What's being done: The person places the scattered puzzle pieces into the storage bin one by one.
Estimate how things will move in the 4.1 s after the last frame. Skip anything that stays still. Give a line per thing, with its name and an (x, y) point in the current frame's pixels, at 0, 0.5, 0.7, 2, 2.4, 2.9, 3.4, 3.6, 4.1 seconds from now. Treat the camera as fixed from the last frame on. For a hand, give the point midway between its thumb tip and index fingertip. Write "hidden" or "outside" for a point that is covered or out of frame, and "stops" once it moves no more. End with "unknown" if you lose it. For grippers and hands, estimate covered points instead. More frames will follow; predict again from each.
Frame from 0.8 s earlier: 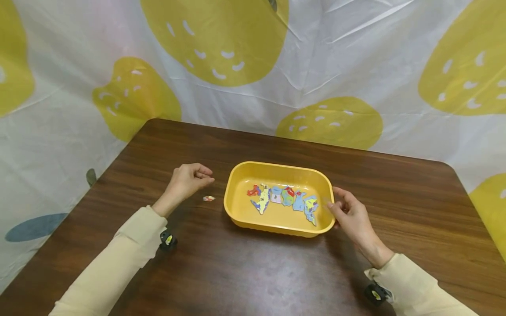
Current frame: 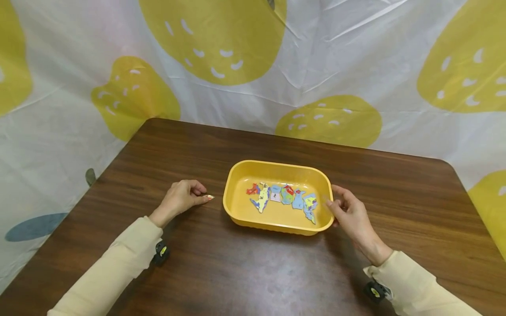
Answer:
small orange and white puzzle piece: (210, 197) (209, 196) (209, 196) (209, 189) (212, 182) (223, 172) (249, 174) (257, 178) (269, 189)
left hand: (213, 193) (213, 195) (213, 195) (213, 189) (216, 184) (226, 174) (249, 175) (257, 179) (268, 188)

